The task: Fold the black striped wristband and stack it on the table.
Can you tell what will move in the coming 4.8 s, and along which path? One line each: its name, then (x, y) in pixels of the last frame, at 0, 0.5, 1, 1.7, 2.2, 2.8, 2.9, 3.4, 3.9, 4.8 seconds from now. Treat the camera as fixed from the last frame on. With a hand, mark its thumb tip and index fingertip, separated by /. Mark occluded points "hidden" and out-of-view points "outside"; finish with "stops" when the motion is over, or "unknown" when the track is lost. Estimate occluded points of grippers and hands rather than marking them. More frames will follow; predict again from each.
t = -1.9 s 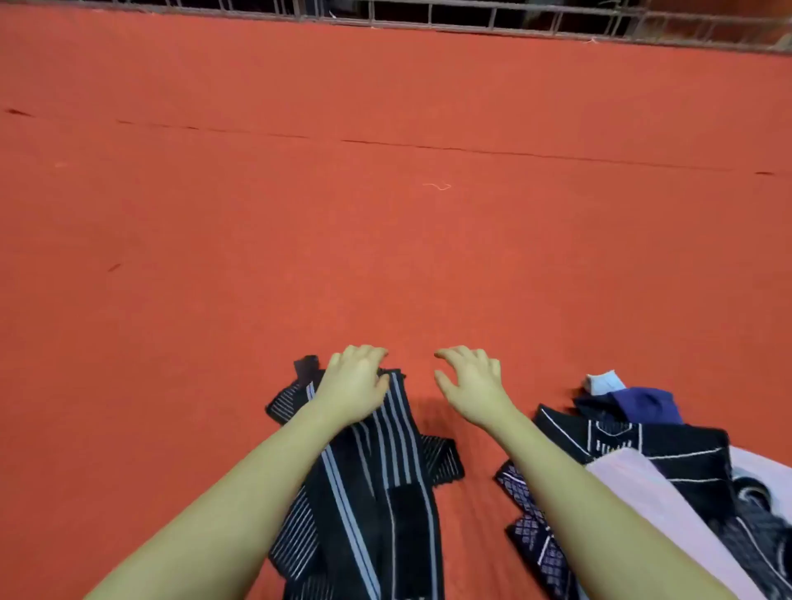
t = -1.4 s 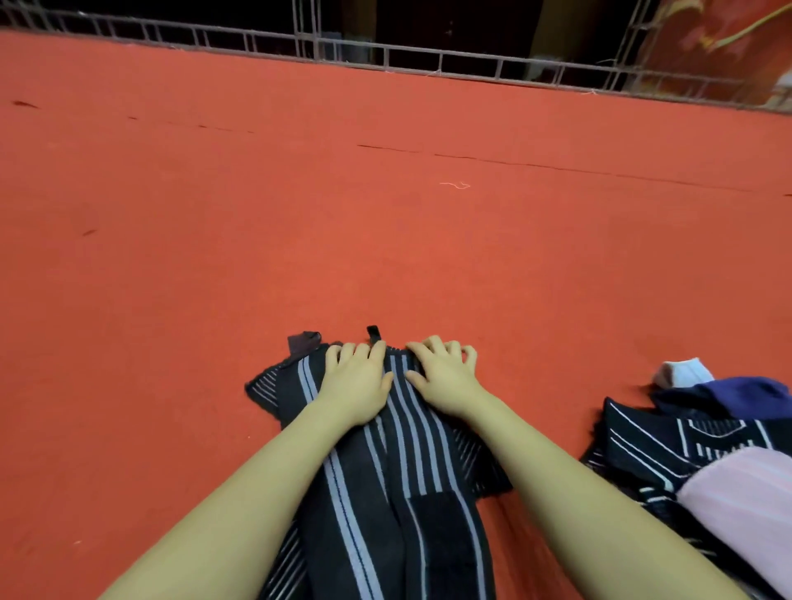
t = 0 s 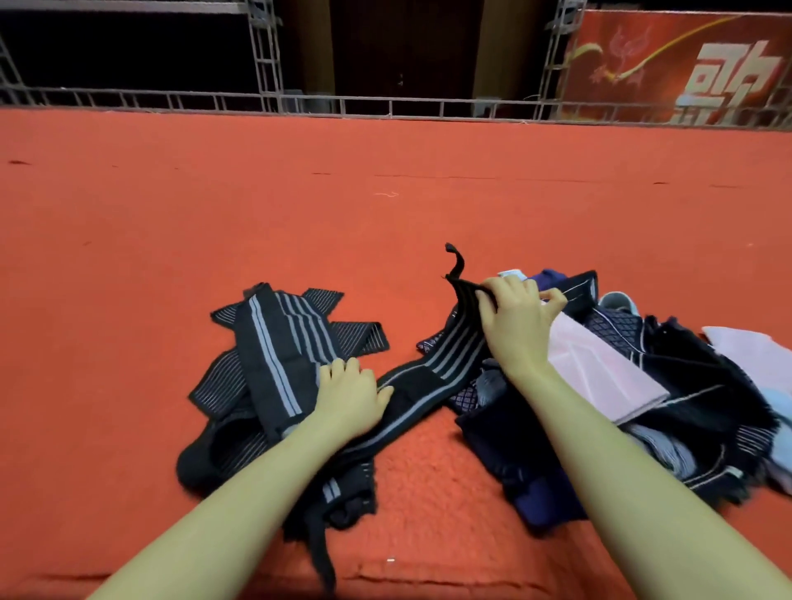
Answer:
black wristband with four gray stripes: (402, 398) (419, 332) (405, 331) (360, 335) (358, 331) (356, 335) (356, 337) (349, 336) (340, 344) (368, 359)
left hand: (389, 381)/(363, 379) (405, 306)/(397, 303) (390, 335)/(370, 331) (338, 360)/(324, 366) (325, 387)/(316, 386) (323, 389)/(320, 386) (323, 390)/(319, 389) (322, 388)/(314, 386) (323, 363)/(327, 362) (329, 327)/(334, 327)
right hand: (484, 293)/(484, 294) (504, 263)/(503, 265) (458, 274)/(456, 273) (365, 372)/(359, 365) (371, 347)/(379, 352) (342, 391)/(366, 369) (346, 385)/(365, 368) (366, 345)/(369, 352) (358, 353)/(360, 344) (434, 269)/(427, 288)

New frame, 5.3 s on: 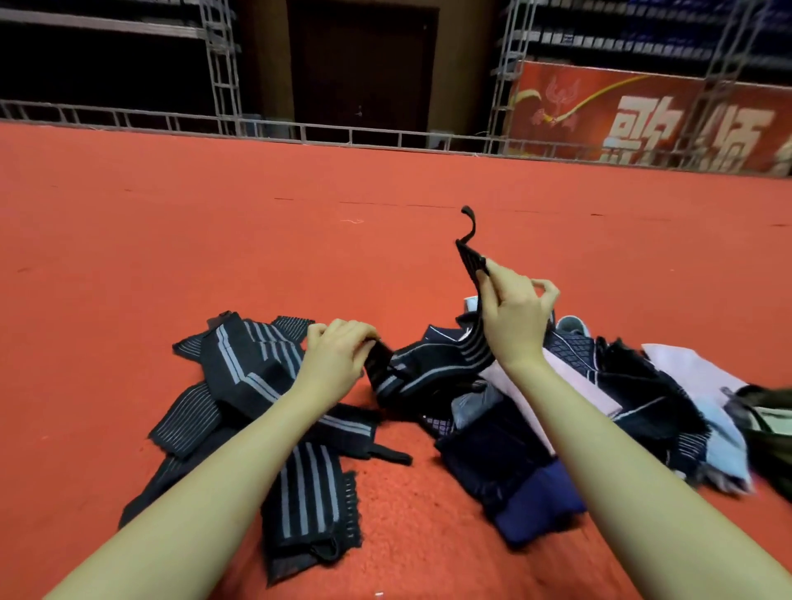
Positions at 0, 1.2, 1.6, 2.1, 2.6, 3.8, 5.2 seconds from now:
black wristband with four gray stripes: (427, 367) (365, 408) (349, 410) (355, 413) (350, 385) (372, 395) (404, 400)
left hand: (369, 343)/(374, 343) (277, 381)/(286, 388) (295, 436)/(291, 417) (282, 420)/(315, 400) (248, 457)/(257, 389) (357, 425)/(361, 396) (378, 423)/(382, 395)
right hand: (487, 273)/(476, 261) (386, 404)/(387, 375) (363, 398)/(383, 381) (384, 341)/(381, 343) (274, 425)/(271, 417) (393, 385)/(420, 371) (448, 370)/(441, 347)

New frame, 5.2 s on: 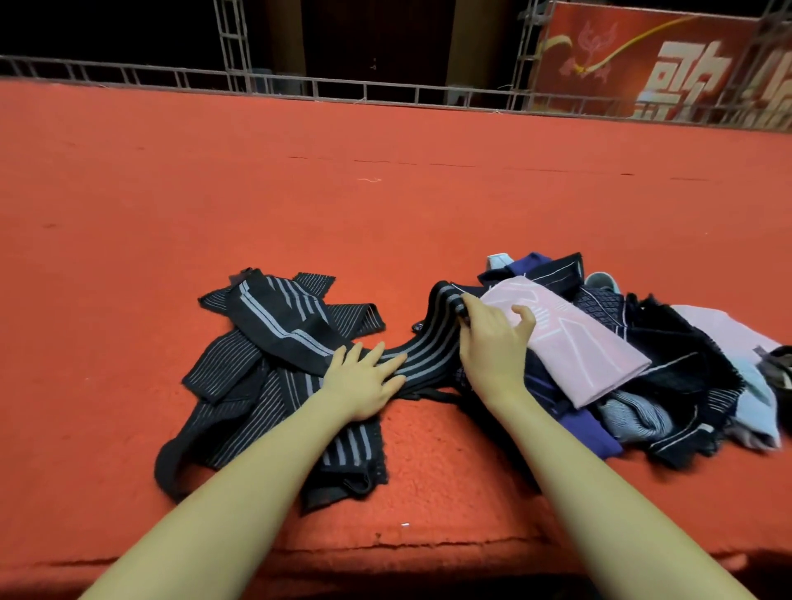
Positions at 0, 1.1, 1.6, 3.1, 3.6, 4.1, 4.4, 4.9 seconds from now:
black wristband with four gray stripes: (427, 353) (390, 366) (392, 367) (370, 358) (361, 364) (376, 364) (389, 350) (410, 350)
left hand: (402, 373)/(404, 348) (374, 364)/(358, 338) (371, 365)/(370, 333) (343, 351)/(337, 320) (345, 358)/(333, 328) (350, 368)/(338, 338) (342, 351)/(336, 329) (361, 398)/(344, 358)
right hand: (473, 323)/(466, 301) (398, 365)/(424, 339) (398, 359)/(411, 339) (380, 332)/(384, 317) (354, 341)/(374, 324) (379, 343)/(386, 342) (395, 329)/(402, 327) (419, 331)/(427, 329)

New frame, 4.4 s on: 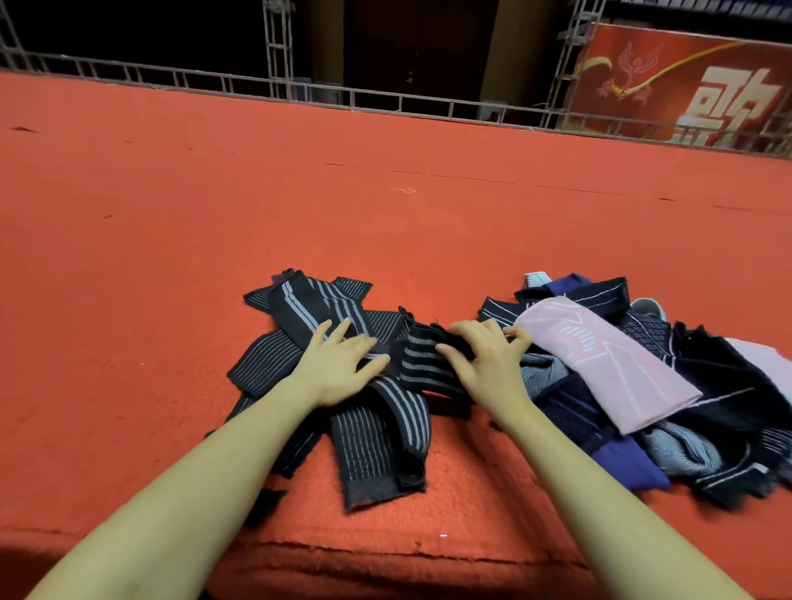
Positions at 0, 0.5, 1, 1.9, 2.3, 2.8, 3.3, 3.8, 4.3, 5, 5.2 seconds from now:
black wristband with four gray stripes: (433, 360) (450, 360) (439, 328) (419, 277) (419, 283) (423, 271) stops
black wristband with double center stripe: (312, 322) (312, 322) (312, 322) (312, 322) (312, 322) (312, 322) (370, 319) (420, 297) (563, 300) (597, 297) (625, 290)
left hand: (388, 357)/(377, 335) (401, 405)/(383, 364) (435, 314)/(438, 267) (409, 248)/(408, 243) (416, 278)/(406, 275) (408, 269)/(406, 252) (379, 338)/(371, 323) (384, 304)/(379, 305) (495, 304)/(496, 290) (514, 340)/(517, 310) (531, 345)/(529, 310)
right hand: (442, 340)/(447, 337) (463, 344)/(471, 342) (451, 315)/(455, 309) (431, 263)/(434, 254) (424, 273)/(429, 279) (427, 272)/(431, 259) (406, 346)/(417, 338) (444, 303)/(448, 309) (560, 284)/(565, 291) (588, 302)/(600, 265) (578, 271)/(576, 270)

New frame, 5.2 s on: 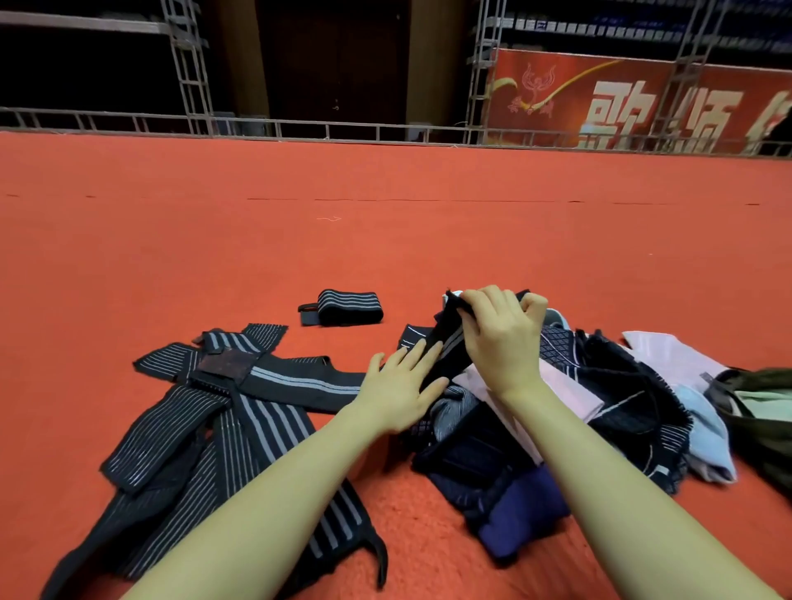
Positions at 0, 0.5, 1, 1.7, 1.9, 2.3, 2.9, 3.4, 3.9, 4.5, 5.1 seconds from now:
black wristband with double center stripe: (445, 346) (366, 390) (327, 368) (272, 370) (300, 377) (320, 382) (311, 368) (363, 389) (320, 396) (345, 396) (340, 401)
left hand: (441, 376)/(437, 338) (357, 309)/(368, 303) (271, 307)/(276, 304) (231, 358)/(239, 349) (248, 361)/(249, 349) (299, 398)/(294, 378) (301, 395)/(295, 365) (344, 420)/(343, 397) (278, 403)/(282, 377) (326, 395)/(319, 352) (313, 404)/(310, 371)
right hand: (469, 296)/(467, 295) (367, 312)/(375, 297) (325, 329)/(319, 318) (264, 370)/(272, 379) (319, 360)/(329, 349) (339, 390)/(371, 388) (353, 369)/(358, 361) (387, 355)/(388, 342) (296, 411)/(310, 410) (353, 397)/(372, 387) (355, 405)/(383, 374)

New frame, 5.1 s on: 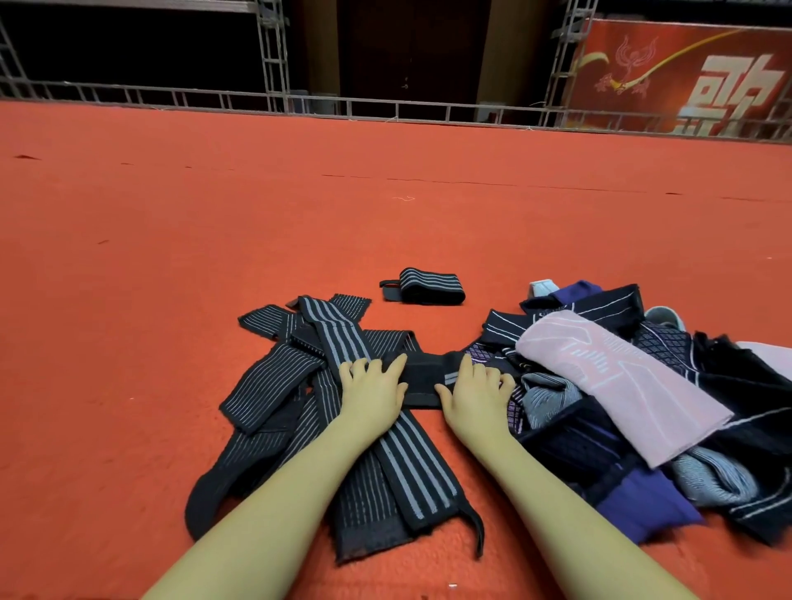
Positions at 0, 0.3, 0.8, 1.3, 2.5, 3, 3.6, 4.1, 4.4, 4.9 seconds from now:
black wristband with double center stripe: (426, 377) (428, 376) (421, 323) (428, 251) (432, 276) stops
black wristband with four gray stripes: (394, 430) (394, 430) (394, 430) (394, 430) (394, 430) (381, 410) (385, 397) (458, 345) (481, 359) (432, 345)
left hand: (403, 376)/(400, 345) (402, 371)/(406, 337) (388, 336)/(392, 302) (408, 248)/(411, 227) (400, 292)/(396, 269) (368, 387)/(373, 369) (362, 390)/(364, 358) (436, 343)/(441, 308) (479, 342)/(480, 336) (397, 289)/(385, 298)
right hand: (442, 383)/(470, 356) (443, 376)/(461, 364) (442, 335)/(465, 319) (447, 246)/(462, 239) (425, 285)/(433, 269) (380, 394)/(405, 391) (399, 384)/(406, 380) (498, 327)/(495, 344) (503, 330)/(503, 342) (478, 330)/(480, 335)

